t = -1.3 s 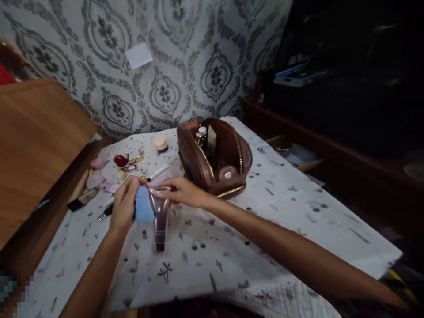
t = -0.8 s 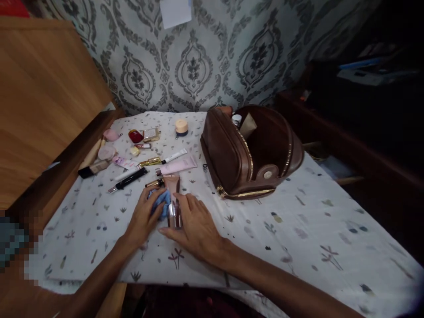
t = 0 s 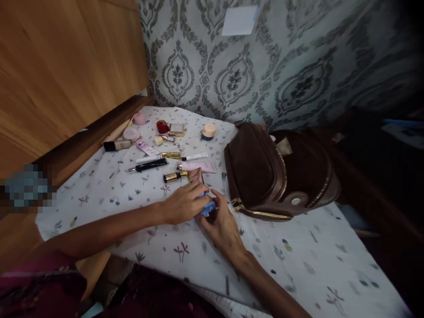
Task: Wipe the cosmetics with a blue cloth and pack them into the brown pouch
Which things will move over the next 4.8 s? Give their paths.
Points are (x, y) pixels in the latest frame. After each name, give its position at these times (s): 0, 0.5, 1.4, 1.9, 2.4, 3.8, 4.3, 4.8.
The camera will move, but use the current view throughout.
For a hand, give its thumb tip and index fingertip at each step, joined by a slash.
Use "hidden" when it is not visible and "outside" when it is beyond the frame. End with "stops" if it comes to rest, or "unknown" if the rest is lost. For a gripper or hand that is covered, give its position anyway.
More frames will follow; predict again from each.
shiny rose-gold tube: (201, 185) (202, 197) (202, 204) (194, 202) (199, 207) (199, 207) (200, 197) (201, 198)
blue cloth: (208, 205) (188, 174) (176, 183) (169, 189) (197, 200) (193, 199) (186, 191) (185, 191)
left hand: (207, 204)/(208, 202) (185, 174)/(191, 173) (199, 190)/(196, 189) (180, 179)/(176, 184) (200, 196)/(193, 199) (199, 201)/(193, 197) (184, 205)/(187, 194) (186, 203)/(189, 193)
right hand: (202, 213)/(210, 191) (208, 210)/(208, 202) (207, 215)/(201, 204) stops

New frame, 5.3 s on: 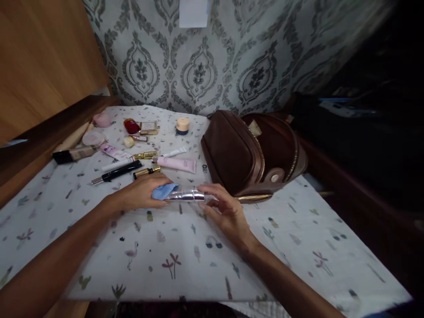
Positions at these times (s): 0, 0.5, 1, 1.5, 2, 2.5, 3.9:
shiny rose-gold tube: (182, 195) (183, 196) (182, 197) (224, 192) (373, 154) (276, 135) (269, 139)
blue cloth: (164, 191) (165, 193) (166, 194) (220, 209) (258, 154) (254, 155) (251, 156)
left hand: (170, 202)/(173, 192) (171, 202)/(174, 192) (172, 202)/(178, 194) (239, 198)/(227, 195) (269, 149)/(270, 139) (258, 149)/(264, 142) (258, 149)/(263, 141)
right hand: (200, 204)/(196, 190) (199, 200)/(198, 189) (207, 197)/(206, 199) (286, 238)/(246, 219) outside/(421, 185) (318, 124)/(307, 136) (315, 119)/(296, 130)

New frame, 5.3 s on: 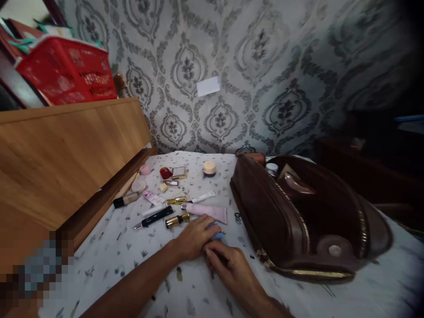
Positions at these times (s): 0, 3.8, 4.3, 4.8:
blue cloth: (217, 234) hidden hidden (214, 252)
foundation bottle with black cap: (126, 200) (169, 228) (177, 244) (177, 244)
right hand: (205, 246)/(203, 259) (206, 270)/(205, 237) (218, 268)/(219, 231) (224, 275)/(223, 220)

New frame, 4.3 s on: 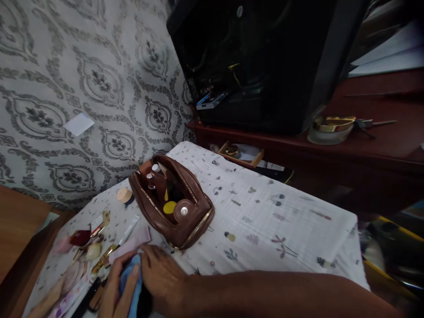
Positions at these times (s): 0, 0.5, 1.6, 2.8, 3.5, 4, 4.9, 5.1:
blue cloth: hidden (135, 287) hidden (120, 295) (134, 282) (124, 299) outside outside
foundation bottle with black cap: (144, 296) (146, 296) (140, 260) (136, 279) (131, 258) (126, 277) (120, 283) (122, 280)
right hand: (150, 296)/(138, 258) (155, 297)/(131, 248) (132, 273)/(133, 261) (135, 291)/(138, 285) (124, 269)/(130, 267) (116, 286)/(122, 264) (114, 284)/(122, 269) (116, 279)/(125, 269)

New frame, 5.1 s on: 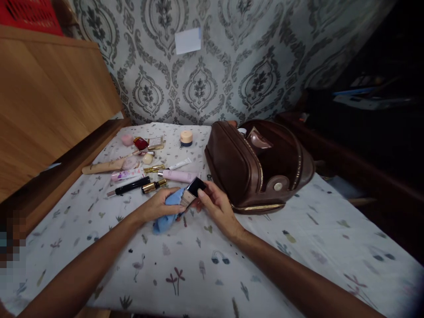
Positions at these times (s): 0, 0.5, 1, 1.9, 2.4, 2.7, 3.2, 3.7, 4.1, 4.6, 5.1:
blue cloth: (169, 211) (181, 200) (174, 209) (235, 158) (239, 161) (237, 162) (236, 164) (236, 165) (238, 164) (240, 167) (185, 193)
foundation bottle with black cap: (191, 193) (196, 192) (194, 195) (404, 70) (257, 107) (238, 121) (231, 125) (231, 125) (232, 124) hidden hidden
left hand: (187, 210)/(188, 203) (188, 205)/(190, 191) (189, 208)/(189, 194) (231, 157)/(254, 141) (228, 163)/(256, 153) (225, 163)/(250, 153) (225, 163)/(248, 154) (226, 165)/(249, 153) (230, 165)/(253, 152) (231, 171)/(252, 151) (184, 191)/(188, 190)
right hand: (197, 190)/(194, 188) (194, 192)/(196, 186) (191, 198)/(196, 188) (411, 73)/(407, 62) (257, 107)/(261, 95) (238, 122)/(237, 109) (237, 130)/(228, 120) (234, 130)/(228, 123) (233, 128)/(228, 121) (267, 123)/(267, 134) (208, 207)/(205, 213)

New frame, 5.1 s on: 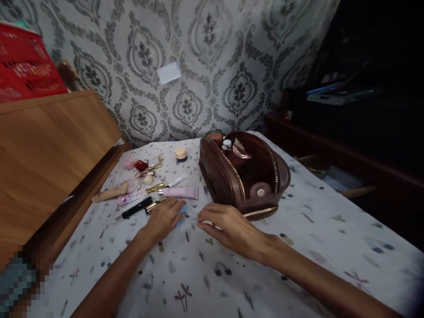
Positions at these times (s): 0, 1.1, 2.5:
slim white tube: (132, 204) hidden (188, 187)
right hand: (200, 222)/(198, 228) (188, 214)/(181, 213) (186, 206)/(190, 207)

